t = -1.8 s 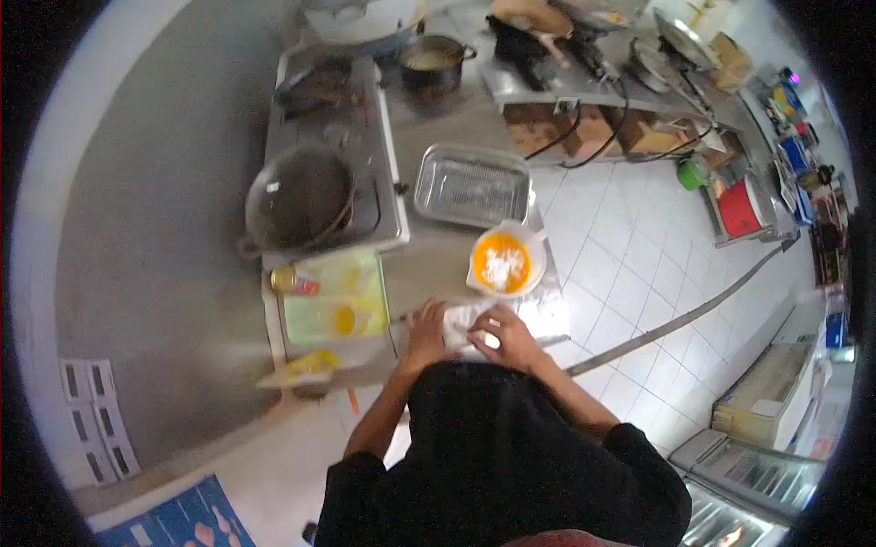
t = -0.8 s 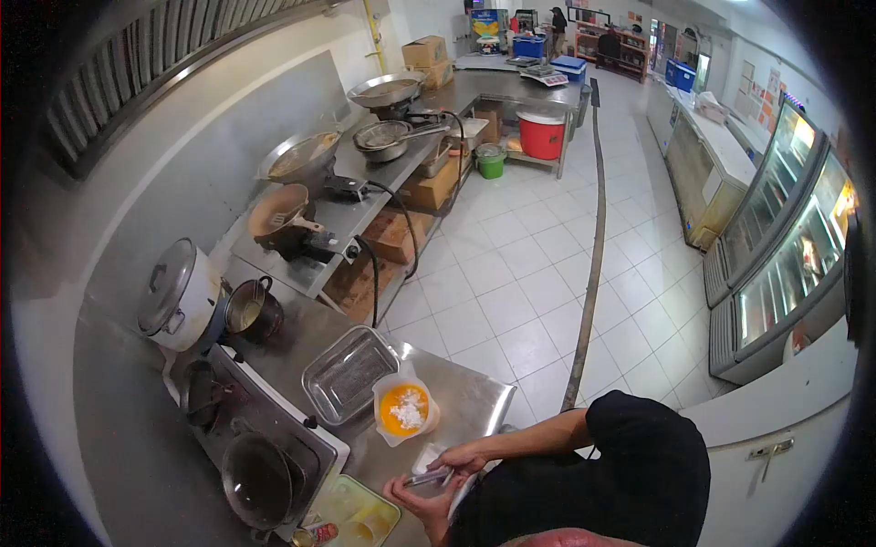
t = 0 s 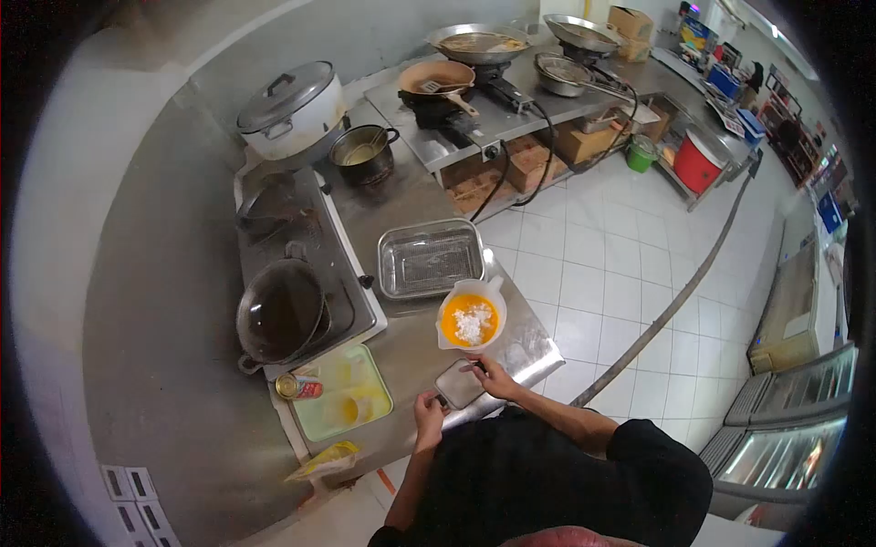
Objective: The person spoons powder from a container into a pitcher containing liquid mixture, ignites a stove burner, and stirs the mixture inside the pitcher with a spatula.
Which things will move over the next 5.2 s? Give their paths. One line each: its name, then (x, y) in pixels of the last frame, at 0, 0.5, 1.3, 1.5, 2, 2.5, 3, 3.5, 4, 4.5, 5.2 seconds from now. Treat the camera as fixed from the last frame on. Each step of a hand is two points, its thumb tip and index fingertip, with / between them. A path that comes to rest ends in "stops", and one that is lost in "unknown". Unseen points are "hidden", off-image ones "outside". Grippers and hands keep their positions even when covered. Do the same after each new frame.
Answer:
left hand: (437, 397)/(435, 391) (438, 397)/(432, 394) (435, 401)/(432, 398) (434, 401)/(430, 396) (430, 397)/(432, 396) (434, 397)/(433, 392) (435, 397)/(431, 401) (437, 399)/(435, 400) (444, 398)/(441, 399) (444, 399)/(441, 401) (471, 415)/(468, 369)
right hand: (471, 369)/(467, 361) (471, 374)/(476, 370) (471, 379)/(478, 376) (472, 381)/(479, 381) (476, 388)/(483, 387) (477, 387)/(483, 388) (476, 387)/(486, 391) (477, 388)/(483, 390) (484, 389)/(491, 392) (482, 388)/(491, 392) (505, 367)/(506, 372)

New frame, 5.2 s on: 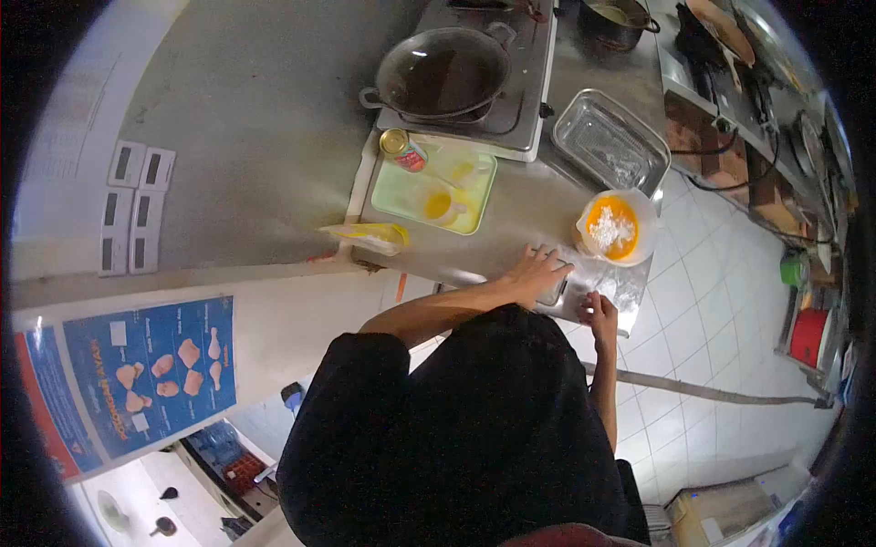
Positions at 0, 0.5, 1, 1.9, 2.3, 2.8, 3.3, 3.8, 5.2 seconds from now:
small square powder container: (550, 287) (369, 174) (391, 181) (402, 191) (402, 191) (402, 191) (402, 191) hidden hidden
clear square container lid: (550, 284) (367, 171) (391, 179) (402, 190) (402, 190) (402, 190) (402, 190) hidden hidden
left hand: (534, 304)/(571, 266) (369, 197)/(379, 137) (392, 219)/(407, 176) (372, 220)/(355, 201) (633, 368)/(608, 342) (685, 384)/(680, 366) (741, 267)/(731, 262) (725, 123)/(714, 127) (722, 112)/(720, 118)
right hand: (594, 293)/(587, 296) (592, 295)/(584, 300) (596, 319)/(588, 321) (589, 351)/(582, 355) (642, 379)/(635, 379) (682, 397)/(675, 397) (742, 340)/(736, 342) (772, 256)/(766, 259) (767, 145)/(763, 150)

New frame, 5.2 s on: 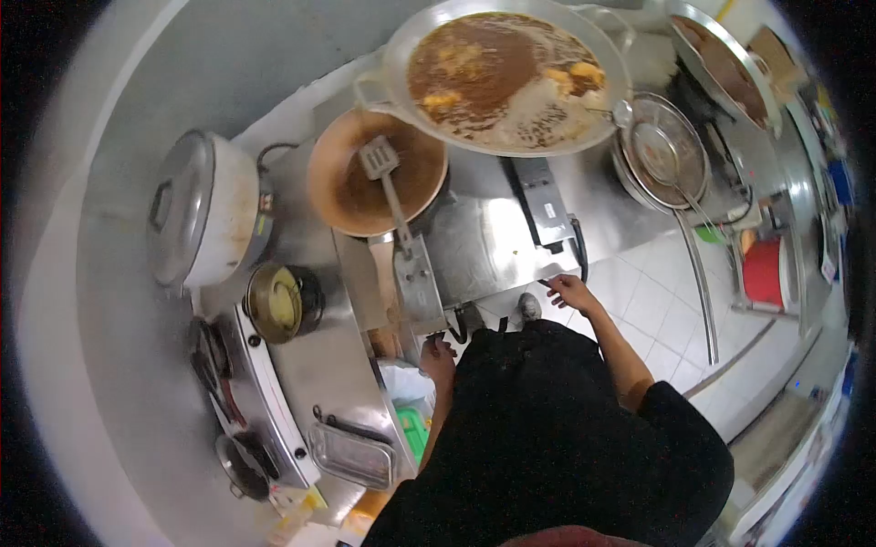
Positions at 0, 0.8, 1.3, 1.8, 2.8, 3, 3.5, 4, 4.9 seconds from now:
slotted spatula: (390, 189) (390, 189) (390, 189) (387, 163) (427, 179) (435, 179) (424, 198) (415, 203) (347, 527)
left hand: (438, 338)/(441, 340) (428, 339)/(438, 338) (431, 336)/(449, 337) (436, 332)/(452, 338) (438, 333)/(448, 333) (443, 328)/(456, 330) (441, 348)/(453, 345) (434, 430)/(442, 422) (383, 524)/(381, 527)
right hand: (551, 282)/(549, 287) (557, 293)/(553, 298) (412, 241)/(421, 233) (393, 192)/(396, 177) (446, 233)/(456, 225) (446, 236)/(453, 229) (449, 251)/(450, 251) (433, 251)/(433, 250) outside/(336, 545)

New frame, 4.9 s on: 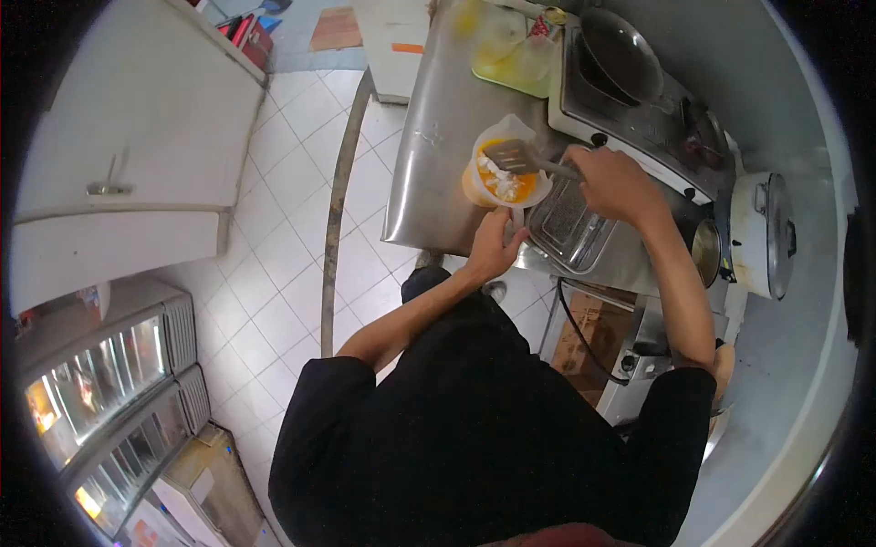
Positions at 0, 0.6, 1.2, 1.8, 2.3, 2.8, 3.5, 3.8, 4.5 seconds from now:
plastic pitcher of orange mixture: (504, 170) (485, 168) (495, 165) (498, 162) (499, 161) (504, 160) (506, 163) (505, 164) (513, 162)
slotted spatula: (542, 164) (517, 142) (536, 141) (542, 137) (525, 149) (538, 144) (551, 146) (543, 154) (559, 145)
left hand: (524, 231)/(512, 215) (462, 183)/(458, 195) (472, 168)/(459, 190) (478, 167)/(466, 184) (483, 169)/(471, 186) (489, 170)/(475, 185) (492, 173)/(479, 187) (497, 175)/(483, 188) (504, 176)/(489, 184)
right hand: (586, 177)/(585, 174) (580, 91)/(573, 125) (594, 100)/(584, 129) (607, 90)/(594, 122) (583, 94)/(584, 126) (604, 90)/(600, 118) (606, 98)/(599, 124) (642, 101)/(621, 129) (675, 118)/(645, 136)

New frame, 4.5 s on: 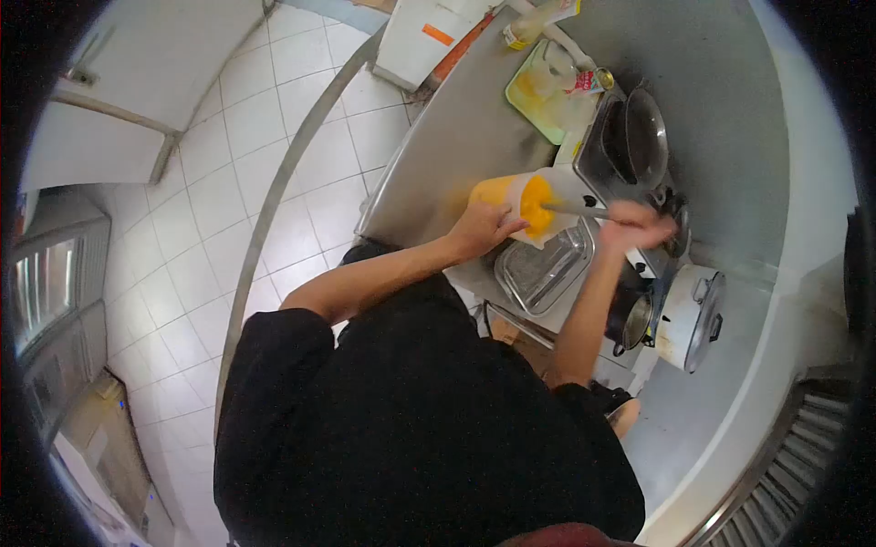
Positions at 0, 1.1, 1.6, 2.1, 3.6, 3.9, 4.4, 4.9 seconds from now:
slotted spatula: (578, 209) (548, 200) (601, 210) (600, 213) (576, 215) (586, 217) (587, 219) (568, 220)
right hand: (687, 234)/(655, 235) (561, 187)/(561, 172) (683, 211)/(664, 227) (684, 217)/(660, 226) (659, 199)/(638, 212) (678, 216)/(650, 220) (665, 215)/(636, 223) (648, 207)/(625, 222)

